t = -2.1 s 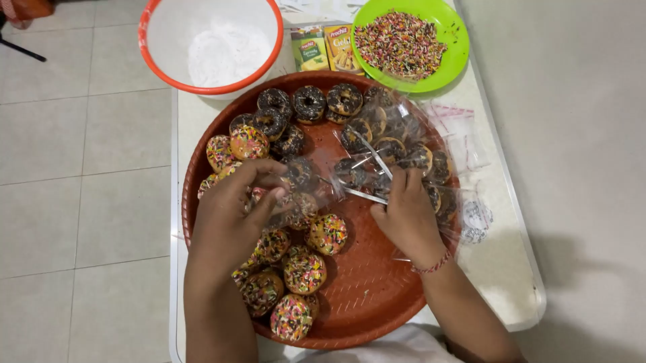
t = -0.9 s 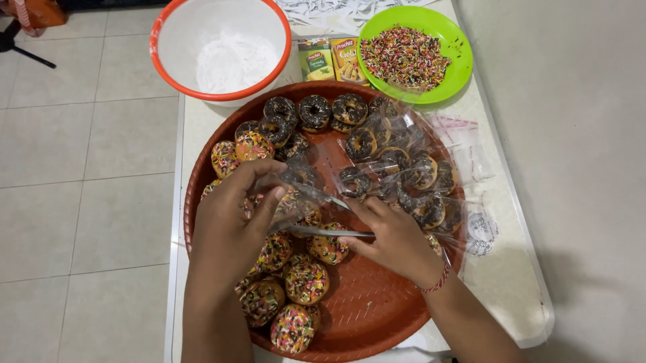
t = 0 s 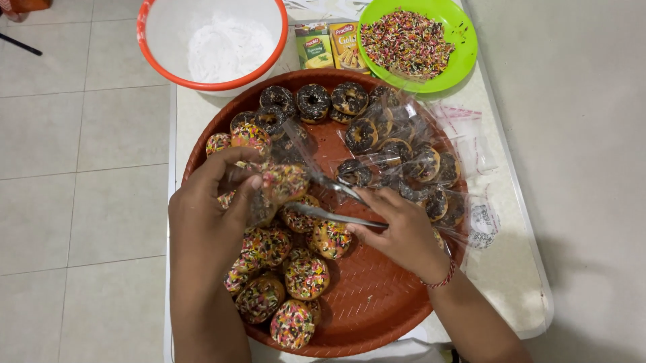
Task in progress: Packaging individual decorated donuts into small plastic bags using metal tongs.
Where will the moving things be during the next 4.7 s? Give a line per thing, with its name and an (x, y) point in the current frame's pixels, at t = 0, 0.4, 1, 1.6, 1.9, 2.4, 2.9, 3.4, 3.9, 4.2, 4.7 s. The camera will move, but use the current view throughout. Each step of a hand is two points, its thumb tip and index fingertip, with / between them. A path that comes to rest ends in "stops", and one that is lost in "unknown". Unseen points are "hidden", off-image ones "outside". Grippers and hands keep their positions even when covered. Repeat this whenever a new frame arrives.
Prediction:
metal tongs: (341, 202) (370, 182) (364, 177) (368, 180) (364, 178) (364, 178) (359, 183) (358, 186) (362, 191) (362, 191) (367, 181)
rainbow sprinkle donut: (285, 184) (322, 136) (314, 142) (317, 145) (317, 142) (319, 140) (311, 157) (314, 162) (311, 160) (311, 166) (315, 143)
small clear plastic bag: (273, 166) (258, 149) (270, 147) (257, 138) (280, 141) (268, 146) (282, 153) (279, 153) (269, 146) (272, 144) (283, 123)
left hand: (256, 180)/(258, 159) (233, 165)/(230, 139) (253, 162)/(258, 134) (228, 152)/(233, 143) (248, 173)/(275, 145) (253, 171)/(278, 167) (272, 159)/(281, 152) (289, 154)/(301, 152) (276, 150)/(300, 154) (281, 155)/(303, 158) (253, 172)/(225, 142)
right hand: (351, 228)/(355, 188) (381, 206)/(379, 175) (373, 204)/(380, 170) (377, 205)/(377, 175) (377, 201)/(373, 175) (379, 201)/(379, 174) (370, 211)/(375, 174) (370, 212)/(368, 180) (382, 201)/(366, 215) (381, 205)/(361, 208) (387, 196)/(380, 213)

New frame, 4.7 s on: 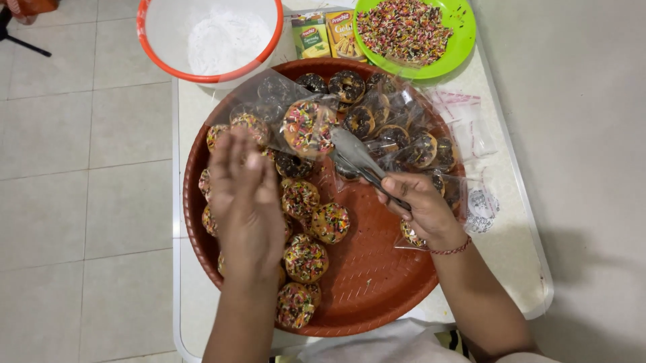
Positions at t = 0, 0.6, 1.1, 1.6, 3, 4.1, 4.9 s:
metal tongs: (367, 167) (360, 174) (356, 173) (355, 174) (424, 131) (514, 116) (435, 175)
rainbow sprinkle donut: (309, 127) (295, 143) (295, 142) (287, 142) (288, 149) (408, 223) (403, 217)
small clear plastic bag: (283, 113) (270, 125) (275, 127) (269, 127) (287, 144) (418, 225) (412, 220)
left hand: (253, 159)/(225, 131) (286, 144)/(256, 129) (295, 145)/(264, 135) (299, 148)/(261, 131) (292, 172)/(289, 142) (366, 239)/(380, 208) (374, 258)/(386, 215)
right hand: (387, 182)/(381, 200) (372, 190)/(368, 172) (366, 189)/(367, 168) (369, 190)/(370, 171) (437, 164)/(420, 147) (507, 166)/(497, 140) (440, 208)/(452, 170)

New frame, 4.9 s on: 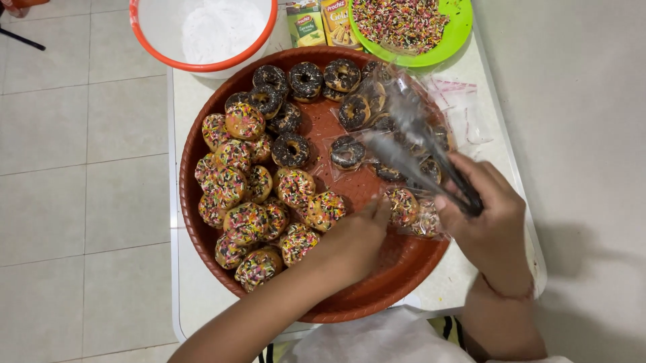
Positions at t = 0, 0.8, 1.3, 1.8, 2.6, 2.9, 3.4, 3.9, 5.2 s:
metal tongs: (429, 161) (369, 270) (363, 265) stops
small clear plastic bag: hidden hidden (469, 128) (493, 108) (339, 175) (337, 182) (349, 203) (340, 183) (310, 186)
left hand: (371, 247)/(383, 204) (118, 180)/(126, 174) (149, 177)/(158, 161) (169, 192)/(163, 168) (314, 190)/(318, 181) (329, 192)/(332, 185) (351, 218)/(355, 182) (351, 203)/(360, 178) (293, 172)/(288, 140)
right hand: (435, 196)/(448, 157) (391, 281)/(374, 239) (475, 126)/(466, 106) (519, 96)/(521, 88) (353, 208)/(347, 196) (345, 219)/(338, 200) (339, 216)/(346, 202) (331, 216)/(338, 203) (322, 242)/(309, 207)

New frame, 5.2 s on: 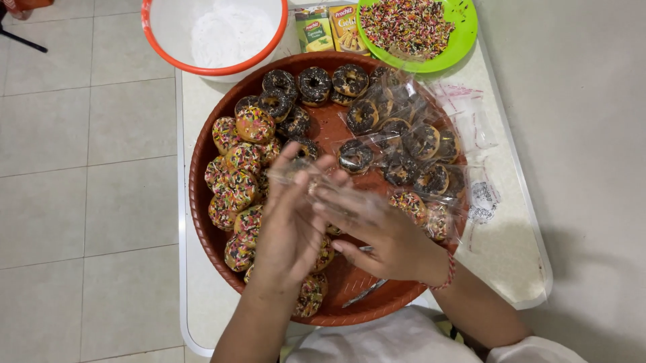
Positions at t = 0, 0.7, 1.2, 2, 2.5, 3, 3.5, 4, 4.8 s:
metal tongs: (369, 274) (374, 270) (390, 234) (362, 191) (359, 195) (366, 190) stops
rainbow sprinkle donut: (336, 217) (336, 217) (336, 217) (314, 163) (306, 175) (316, 162) (290, 156) (310, 164) (311, 166)
small clear plastic bag: (323, 190) (224, 166) (238, 163) (261, 161) (275, 155) (292, 150) (265, 149) (290, 155) (315, 165)
left hand: (306, 175)/(300, 143) (182, 161)/(197, 136) (200, 160)/(211, 137) (253, 170)/(223, 135) (276, 180)/(220, 116) (305, 170)/(281, 121) (280, 163)/(251, 134) (304, 172)/(279, 136) (315, 188)/(297, 148)
right hand: (333, 245)/(322, 210) (397, 280)/(374, 247) (401, 263)/(399, 214) (371, 217)/(375, 171) (366, 219)/(368, 178) (369, 212)/(376, 172) (373, 218)/(372, 184) (379, 217)/(373, 190) (381, 216)/(373, 189)

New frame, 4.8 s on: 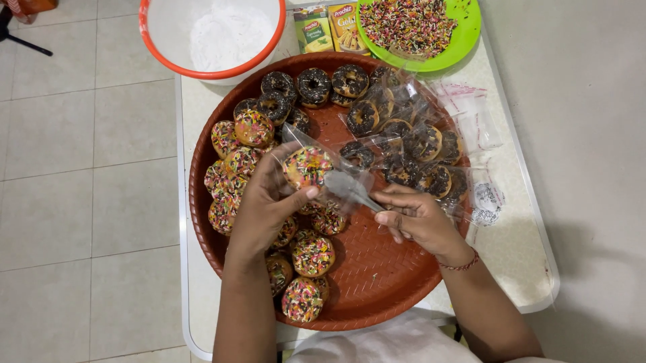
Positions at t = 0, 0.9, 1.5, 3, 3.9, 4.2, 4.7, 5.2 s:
metal tongs: (365, 198) (366, 198) (460, 179) (442, 221) (479, 181) (486, 180) (436, 191) (372, 184)
rainbow sprinkle donut: (399, 210) (399, 210) (399, 210) (399, 210) (401, 200) (412, 199) (405, 206) (404, 203)
small clear plastic bag: (409, 211) (409, 211) (409, 211) (409, 211) (411, 201) (422, 200) (413, 206) (412, 203)
rainbow sprinkle donut: (309, 169) (312, 177) (319, 186) (418, 244) (415, 254) stops
small clear plastic bag: (313, 168) (329, 179) (338, 183) (425, 247) (428, 259) stops
left hand: (313, 192)/(295, 151) (314, 191)/(303, 161) (316, 200)/(307, 169) (420, 284)/(417, 244) (415, 229)/(383, 196) (421, 229)/(397, 199) (421, 231)/(396, 195) (422, 236)/(401, 195)
right hand: (381, 219)/(373, 191) (382, 220)/(375, 192) (437, 204)/(433, 180) (430, 262)/(442, 236) (464, 197)/(471, 203) (467, 198)/(480, 208) (424, 210)/(443, 183) (382, 195)/(393, 156)

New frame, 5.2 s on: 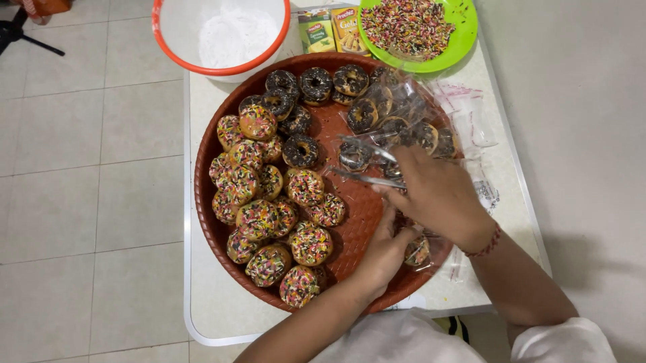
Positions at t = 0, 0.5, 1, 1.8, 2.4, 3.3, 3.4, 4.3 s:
metal tongs: (371, 169) (399, 202) (393, 235) (389, 221) (389, 221) (389, 221) (389, 221) (379, 237)
small clear plastic bag: hidden hidden hidden (471, 128) (443, 165) (360, 190) (363, 191) (332, 163)
left hand: (420, 231)/(401, 192) (326, 217)/(334, 194) (228, 145)/(229, 131) (239, 156)/(240, 147) (311, 193)/(324, 177) (366, 208)/(361, 193) (370, 219)/(369, 191) (311, 170)/(312, 168)
right hand: (381, 189)/(393, 153) (416, 221)/(407, 186) (409, 250)/(383, 213) (478, 120)/(461, 107) (498, 189)/(481, 177) (376, 203)/(370, 193) (380, 200)/(374, 193) (400, 256)/(387, 227)

